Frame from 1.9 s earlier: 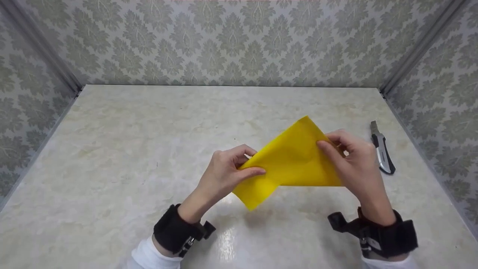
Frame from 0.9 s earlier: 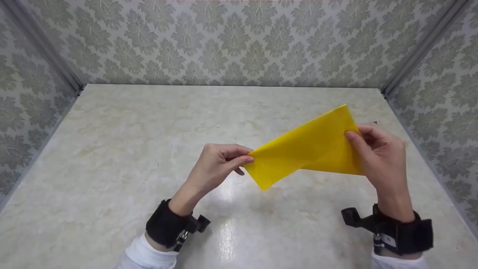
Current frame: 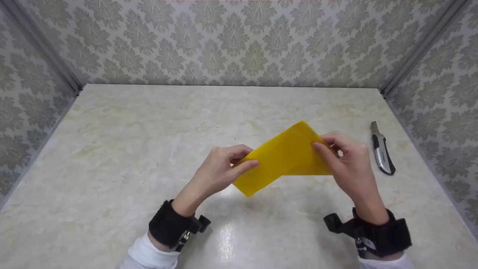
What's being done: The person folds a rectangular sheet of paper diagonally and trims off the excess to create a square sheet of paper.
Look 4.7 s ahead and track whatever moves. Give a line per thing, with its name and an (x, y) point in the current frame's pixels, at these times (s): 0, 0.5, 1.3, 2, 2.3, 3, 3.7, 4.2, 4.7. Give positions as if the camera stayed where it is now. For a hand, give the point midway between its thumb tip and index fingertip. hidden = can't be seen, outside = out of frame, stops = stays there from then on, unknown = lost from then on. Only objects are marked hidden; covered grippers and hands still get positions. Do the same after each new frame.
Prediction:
yellow paper sheet: (284, 156) (272, 158) (263, 166) (264, 167) (263, 174) (267, 160) (263, 159) (276, 145) (270, 163)
left hand: (254, 160) (251, 154) (251, 154) (251, 156) (259, 163) (240, 150) (216, 134) (214, 121) (256, 175)
right hand: (309, 143) (291, 150) (279, 159) (277, 160) (272, 161) (298, 145) (300, 141) (308, 132) (296, 154)

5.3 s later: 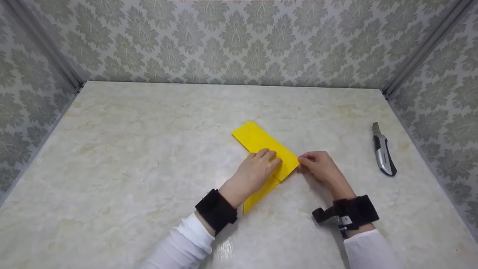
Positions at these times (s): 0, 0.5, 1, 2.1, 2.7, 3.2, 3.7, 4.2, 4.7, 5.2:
yellow paper sheet: (269, 155) (261, 155) (260, 153) (257, 153) (247, 151) (245, 151) (246, 152) stops
silver and black utility knife: (384, 152) (384, 152) (384, 152) (363, 146) (331, 145) (314, 162) (300, 165) stops
left hand: (272, 165) (268, 165) (266, 164) (268, 166) (261, 158) (254, 153) (260, 155) (267, 163) (265, 172) (259, 165)
right hand: (293, 158) (291, 158) (348, 142) (363, 151) (326, 146) (307, 161) (296, 165) (296, 163) (297, 168) (296, 168)

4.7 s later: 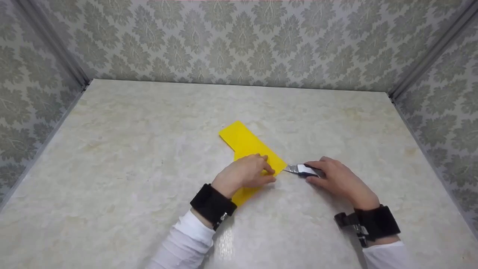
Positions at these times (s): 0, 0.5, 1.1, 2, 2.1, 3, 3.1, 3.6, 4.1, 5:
yellow paper sheet: (253, 155) (253, 156) (254, 156) (263, 159) (264, 160) (272, 169) (272, 169) (276, 174) (281, 180) (287, 188)
silver and black utility knife: (305, 171) (305, 171) (306, 171) (312, 173) (311, 172) (314, 170) (313, 169) (314, 168) (316, 167) (323, 164)
left hand: (269, 174) (263, 166) (263, 166) (268, 173) (269, 175) (273, 180) (272, 180) (275, 184) (279, 190) (281, 197)
right hand: (301, 171) (301, 171) (302, 170) (307, 172) (306, 171) (309, 169) (308, 169) (308, 168) (311, 166) (316, 163)

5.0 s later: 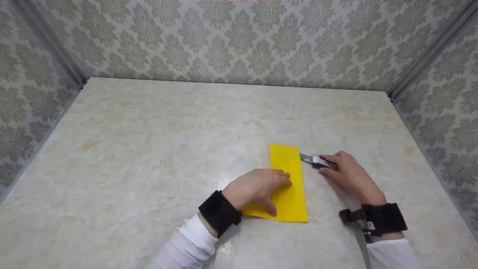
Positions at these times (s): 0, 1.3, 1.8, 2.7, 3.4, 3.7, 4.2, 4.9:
yellow paper sheet: (285, 187) (271, 167) (269, 163) (268, 161) (271, 164) (265, 165) (260, 164) (276, 145)
silver and black utility knife: (322, 163) (342, 156) (342, 154) (355, 167) stops
narrow yellow paper strip: hidden hidden hidden hidden (292, 155) (298, 157) (300, 158) (306, 180)
left hand: (280, 197) (262, 183) (260, 176) (260, 173) (250, 175) (241, 163) (238, 164) (251, 149)
right hand: (315, 162) (341, 157) (339, 154) (276, 180) (287, 177) (295, 175) (298, 170) (293, 132)

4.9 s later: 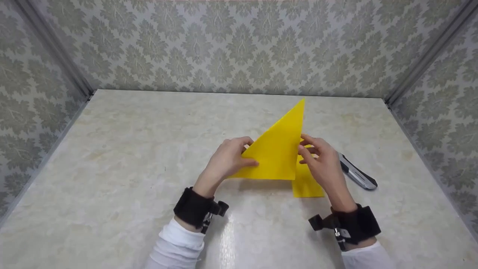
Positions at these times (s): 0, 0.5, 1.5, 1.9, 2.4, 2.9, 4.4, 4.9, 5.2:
yellow paper sheet: (278, 152) (279, 153) (285, 152) (273, 143) (263, 150) (255, 167) (250, 163) stops
left hand: (253, 156) (256, 160) (254, 139) (241, 136) (229, 141) (223, 148) (227, 158) (220, 162) (216, 165)
right hand: (293, 139) (294, 139) (303, 136) (302, 138) (294, 144) (281, 158) (248, 172) (242, 171) (243, 169)

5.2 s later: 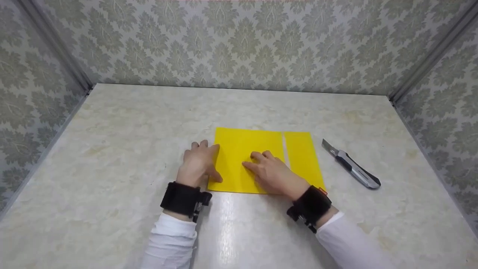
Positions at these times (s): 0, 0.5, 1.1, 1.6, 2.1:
right hand: (244, 166) (258, 155) (269, 147) stops

